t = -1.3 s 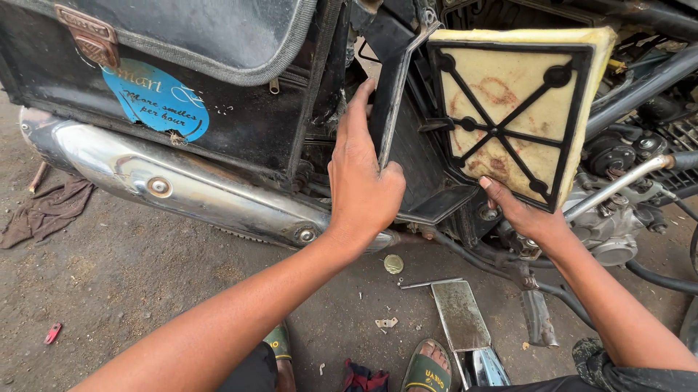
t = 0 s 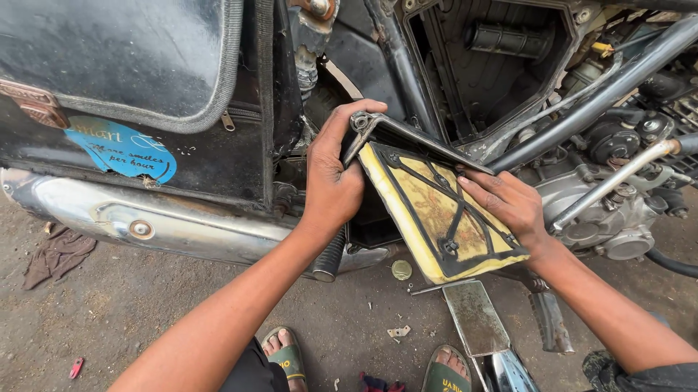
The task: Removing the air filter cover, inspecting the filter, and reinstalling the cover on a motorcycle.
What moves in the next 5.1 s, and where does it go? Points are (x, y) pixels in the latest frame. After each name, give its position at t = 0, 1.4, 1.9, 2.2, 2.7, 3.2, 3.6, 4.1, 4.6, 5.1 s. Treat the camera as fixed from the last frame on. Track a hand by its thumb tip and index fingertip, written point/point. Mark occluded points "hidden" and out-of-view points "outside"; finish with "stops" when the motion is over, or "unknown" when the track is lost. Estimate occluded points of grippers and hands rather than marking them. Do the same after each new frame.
black plastic air filter cover: (398, 163) (384, 165) (387, 168) (395, 161) (408, 148) (399, 152) (404, 149) stops
yellow foam air filter with black frame: (445, 212) (444, 212) (444, 213) (439, 207) (424, 221) (428, 220) (419, 217) (417, 219) (418, 223) (419, 225)
left hand: (367, 150)/(378, 107) (377, 154)/(375, 113) (377, 151)/(377, 115) (403, 173)/(385, 104) (350, 165)/(354, 127) (340, 164)/(337, 130) (344, 159)/(344, 129) (347, 153)/(348, 126) (343, 162)/(353, 132) (345, 162)/(353, 136)
right hand: (465, 208)/(462, 176) (460, 205)/(457, 173) (458, 206)/(458, 175) (458, 205)/(457, 172) (453, 211)/(450, 183) (463, 209)/(456, 191) (445, 250)/(441, 191) (442, 261)/(433, 196) (447, 258)/(431, 195) (449, 260)/(431, 196)

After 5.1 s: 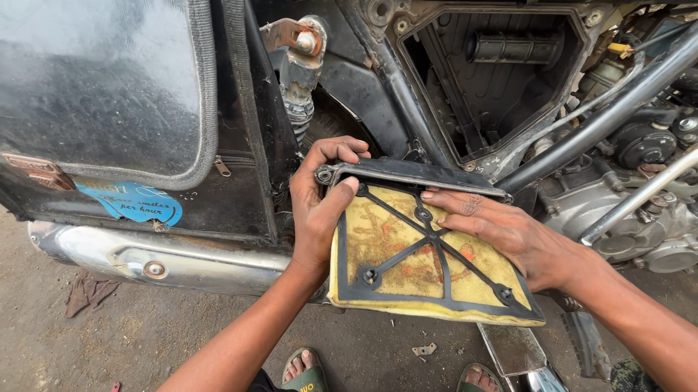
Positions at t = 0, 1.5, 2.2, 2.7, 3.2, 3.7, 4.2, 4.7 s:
black plastic air filter cover: (409, 175) (410, 175) (412, 223) (427, 217) (431, 214) (433, 234) (424, 249) (418, 274)
yellow foam air filter with black frame: (428, 250) (432, 250) (470, 170) (482, 156) (470, 157) (470, 172) (450, 171) (423, 165)
left hand: (345, 192)/(352, 163) (334, 171)/(358, 171) (348, 120)/(370, 109) (409, 150)/(400, 127) (417, 152)/(407, 124) (413, 159)/(411, 132) (393, 174)/(388, 148) (348, 177)/(349, 178)
right hand: (464, 284)/(439, 218) (469, 281)/(442, 214) (490, 208)/(492, 198) (515, 205)/(510, 158) (569, 193)/(564, 167) (516, 184)/(532, 72) (477, 303)/(505, 217) (468, 308)/(489, 272)

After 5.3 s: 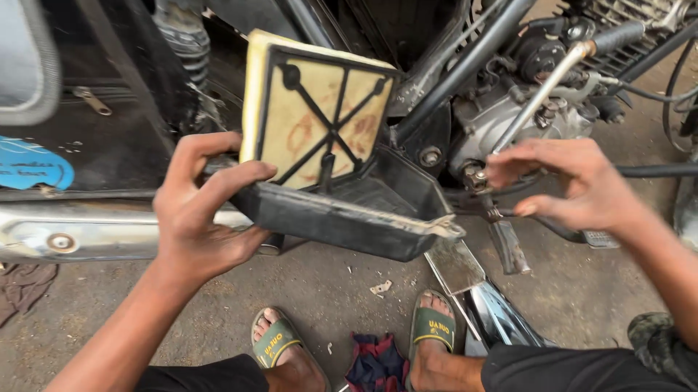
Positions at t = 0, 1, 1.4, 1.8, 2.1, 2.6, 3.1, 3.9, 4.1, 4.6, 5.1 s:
black plastic air filter cover: (354, 207) (354, 236) (349, 243) (339, 240) (339, 237) (326, 239) (329, 238) (327, 239) (323, 241) (324, 241) (319, 235)
yellow foam air filter with black frame: (318, 118) (326, 141) (330, 147) (320, 145) (299, 145) (291, 149) (300, 153) (304, 147) (304, 146) (299, 146) (293, 144)
metal mesh filter screen: (455, 265) (570, 211) (640, 178) (487, 55) (364, 98) (368, 117) (366, 131) (356, 144) (336, 163) (317, 169) (318, 167)
left hand: (274, 211)/(265, 163) (274, 233)/(269, 206) (265, 244)/(265, 220) (273, 242)/(269, 217) (261, 246)/(269, 205) (248, 247)/(265, 212) (243, 246)/(265, 215) (245, 243)/(262, 215) (240, 242)/(261, 215) (242, 234)/(255, 203) (246, 235)/(235, 164)

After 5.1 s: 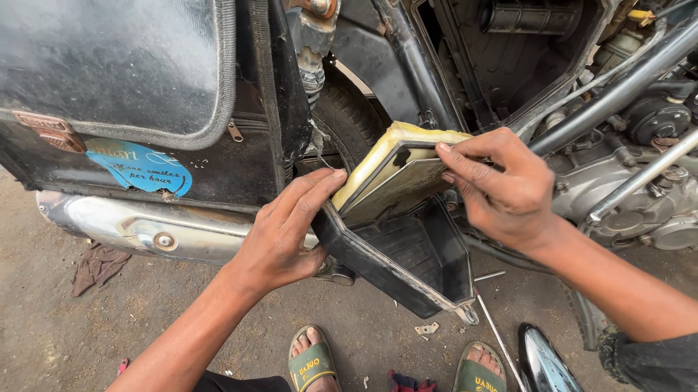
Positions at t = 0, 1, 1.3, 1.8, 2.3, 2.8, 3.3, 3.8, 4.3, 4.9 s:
black plastic air filter cover: (404, 256) (485, 242) (532, 167) (549, 75) (619, 51) (507, 150) (464, 262) (470, 263) (517, 157) (497, 121)
yellow foam air filter with black frame: (393, 163) (413, 116) (450, 54) (437, 4) (445, 3) (452, 1) (435, 82) (410, 101) (420, 48) (421, 19)
metal mesh filter screen: (404, 187) (454, 148) (487, 78) (428, 11) (446, 31) (462, 49) (452, 148) (444, 157) (443, 72) (440, 31)
left hand: (327, 242)/(343, 177) (399, 231)/(409, 172) (471, 200)/(444, 110) (482, 109)/(437, 30) outside (416, 153)/(410, 72) (379, 264)/(398, 182) (385, 270)/(383, 178) (462, 185)/(429, 95) (431, 97)/(404, 42)
right hand: (447, 170)/(442, 148) (554, 262)/(535, 146) (543, 246)/(577, 108) (560, 181)/(546, 107) (648, 116)/(598, 72) (538, 110)/(523, 71) (538, 133)/(527, 115) (489, 133)/(475, 117) (472, 85)/(449, 55) (472, 61)/(456, 18)

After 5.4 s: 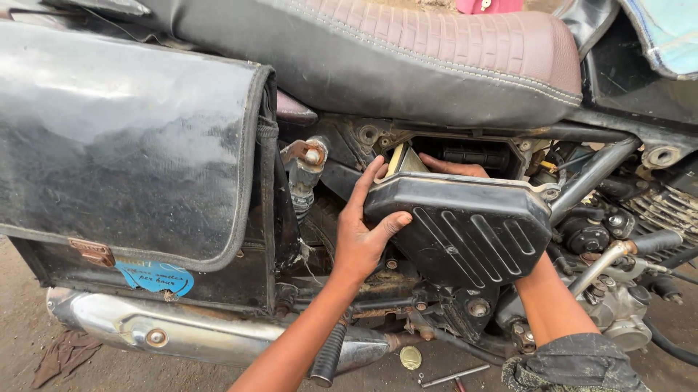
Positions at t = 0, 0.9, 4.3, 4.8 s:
black plastic air filter cover: (460, 231) (451, 204) (389, 221) (407, 217)
left hand: (414, 220)/(384, 164) (393, 170)/(371, 156) (251, 190)/(254, 174) unknown
right hand: (443, 184)/(422, 157) (476, 173)/(464, 168) unknown

